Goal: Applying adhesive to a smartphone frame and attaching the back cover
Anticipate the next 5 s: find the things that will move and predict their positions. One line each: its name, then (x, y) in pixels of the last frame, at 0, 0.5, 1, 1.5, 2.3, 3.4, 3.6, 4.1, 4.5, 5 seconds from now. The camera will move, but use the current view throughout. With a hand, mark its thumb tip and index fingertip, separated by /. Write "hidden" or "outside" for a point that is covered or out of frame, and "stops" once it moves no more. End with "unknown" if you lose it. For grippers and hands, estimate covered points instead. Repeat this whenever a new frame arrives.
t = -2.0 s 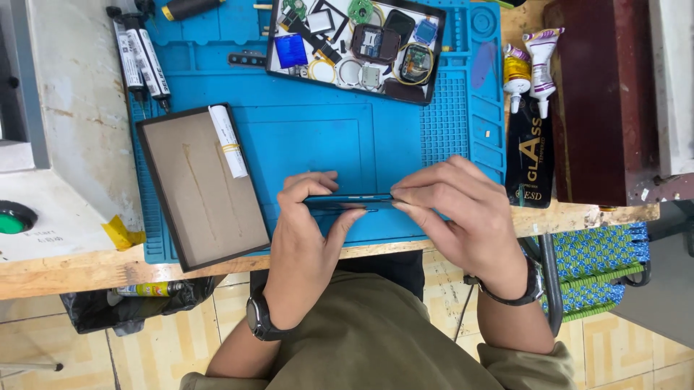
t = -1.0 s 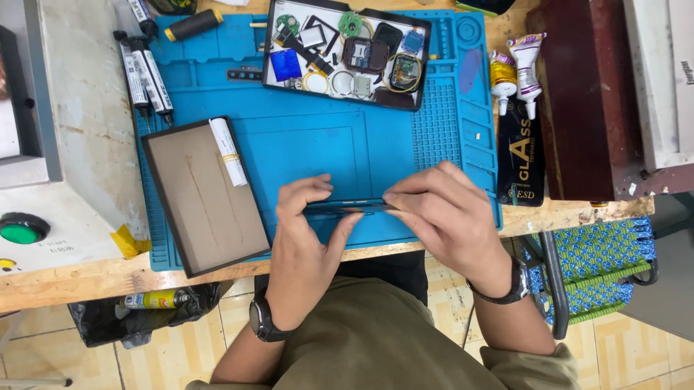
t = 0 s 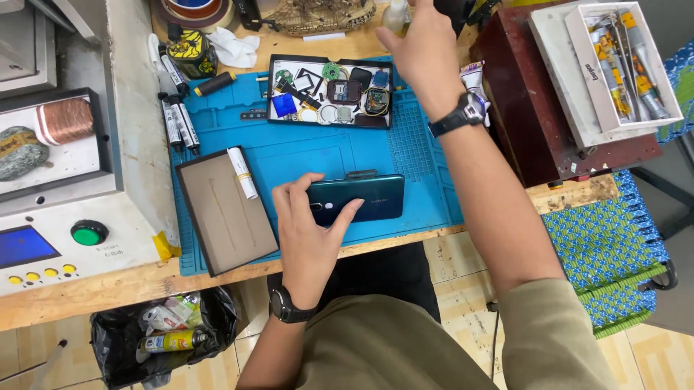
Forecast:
dark teal smartphone: (354, 199) (348, 194) (350, 195) (350, 194) (354, 203) (354, 210) stops
needle-tip squeeze bottle with yellow band: (396, 15) (426, 136) (412, 210) (412, 208) (395, 14) (393, 32) stops
double-edge razor blade: (361, 173) (360, 171) (362, 173) (362, 173) (364, 184) (355, 204) (355, 212) stops
left hand: (358, 202)/(321, 178) (354, 201)/(318, 174) (357, 201)/(318, 175) (356, 200)/(318, 176) (357, 210)/(318, 185) (361, 218)/(325, 203) (360, 221)/(325, 207) (362, 223)/(326, 213) (364, 227)/(347, 214) (363, 223)/(344, 211)
right hand: (380, 31)/(403, 5) (402, 148)/(432, 116) (398, 222)/(407, 199) (403, 218)/(410, 195) (383, 32)/(404, 14) (372, 205)/(366, 204) (370, 211)/(367, 211) (369, 211)/(369, 215) stops

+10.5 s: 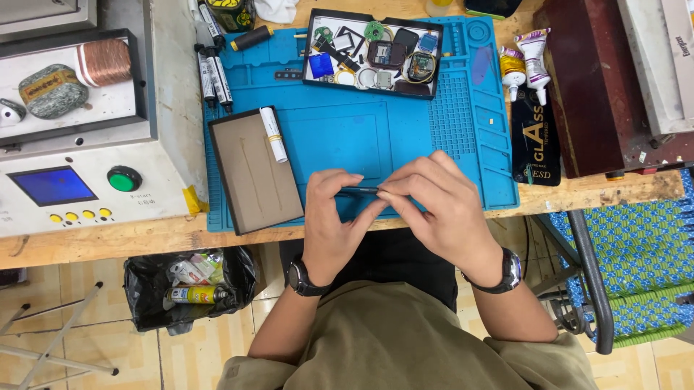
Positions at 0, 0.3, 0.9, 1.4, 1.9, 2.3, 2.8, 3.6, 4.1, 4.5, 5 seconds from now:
dark teal smartphone: (367, 191) (364, 191) (366, 193) (364, 189) (360, 191) (383, 190) (388, 190) (383, 196) (391, 195) (400, 196) (399, 194)
double-edge razor blade: (371, 190) (370, 190) (375, 194) (371, 190) (367, 189) (375, 186) (377, 186) (387, 192) stops
left hand: (382, 198)/(357, 180) (383, 199)/(357, 179) (380, 200)/(358, 180) (378, 197)/(355, 179) (381, 198)/(355, 180) (381, 200)/(355, 186) (384, 198)/(354, 194) (378, 192)/(373, 186) (379, 194)/(378, 189) (379, 193)/(375, 190) (379, 193)/(371, 189)
right hand: (381, 191)/(380, 193) (379, 189)/(381, 194) (383, 198)/(380, 198) (379, 192)/(376, 193) (378, 189)/(380, 193) (381, 192)/(387, 190) (391, 192)/(391, 186) (390, 199)/(388, 192) (392, 197)/(392, 190) (549, 95)/(552, 78) (489, 71)/(501, 33)

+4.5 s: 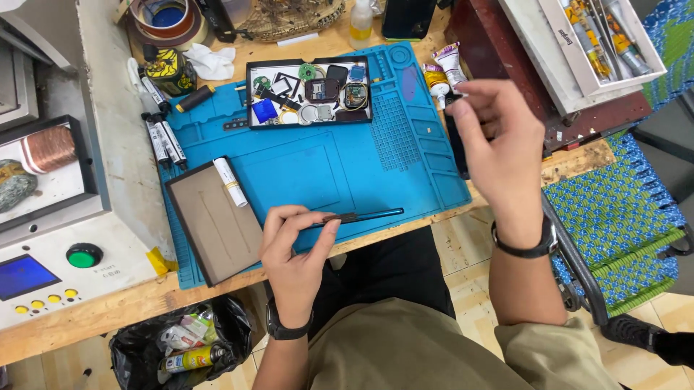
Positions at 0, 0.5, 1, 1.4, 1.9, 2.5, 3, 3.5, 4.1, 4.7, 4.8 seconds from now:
thin translucent purple plastic pry card: (408, 85) (408, 85) (408, 85) (408, 85) (411, 81) (414, 162) (366, 208) (348, 210) stops
right hand: (458, 104)/(455, 89) (415, 89)/(417, 56) (406, 96)/(412, 59) (405, 97)/(415, 61) (409, 95)/(417, 68) (415, 158)/(420, 152) (375, 210)/(376, 208) (363, 209)/(365, 205) (358, 211)/(360, 206) stops

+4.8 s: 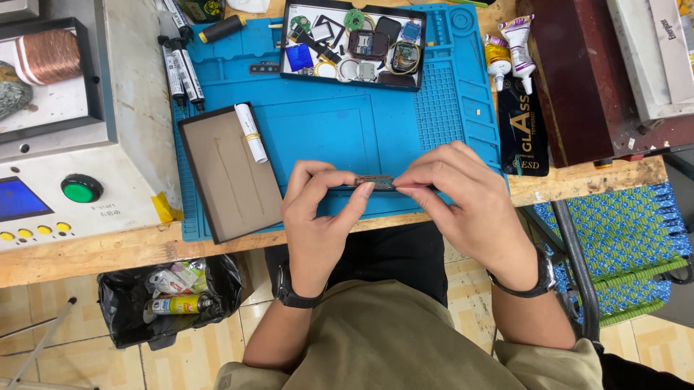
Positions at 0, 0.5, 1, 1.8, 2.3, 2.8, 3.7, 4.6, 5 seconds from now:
double-edge razor blade: (374, 181) (376, 187) (310, 112) (319, 106) stops
thin translucent purple plastic pry card: (399, 185) (419, 179) (421, 182) (427, 169) (427, 167) (423, 170) (424, 174) (428, 166) (429, 163)
left hand: (366, 183)/(358, 179) (365, 188)/(361, 184) (302, 113)/(296, 106) (405, 202)/(389, 189) (407, 189)/(390, 186) (418, 187)/(394, 187) (423, 191)/(396, 190) (434, 187)/(407, 192) (441, 187)/(406, 186)
right hand: (402, 186)/(398, 183) (407, 189)/(413, 168) (407, 188)/(414, 164) (412, 185)/(417, 144) (414, 180)/(407, 160) (412, 178)/(411, 176) (426, 177)/(424, 177) (422, 185)/(426, 181) (426, 183)/(424, 152)

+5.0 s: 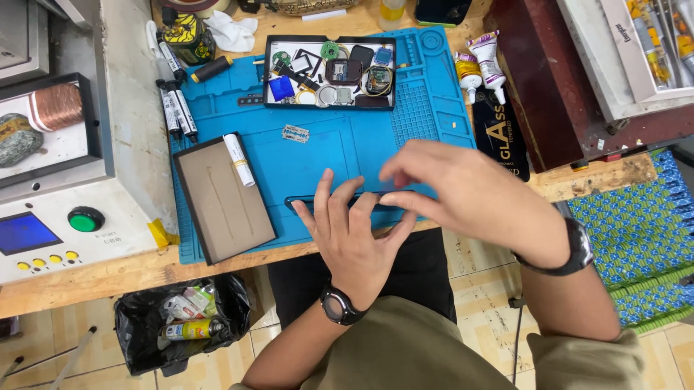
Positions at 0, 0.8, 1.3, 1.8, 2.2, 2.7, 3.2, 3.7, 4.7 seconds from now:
needle-tip squeeze bottle with yellow band: (391, 11) (422, 169) (443, 280) (418, 261) (419, 261) (492, 76) (448, 55) (437, 60) (437, 60)
thin translucent purple plastic pry card: (397, 180) (393, 164) (400, 185) (399, 191) (399, 192) (395, 193) (394, 194) (388, 188) hidden
left hand: (411, 201)/(375, 202) (409, 191)/(369, 188) (415, 198)/(370, 204) (413, 202)/(370, 205) (415, 204)/(370, 206) (411, 206)/(368, 209) (410, 205)/(367, 210) (408, 207)/(370, 203) (410, 200)/(369, 201)

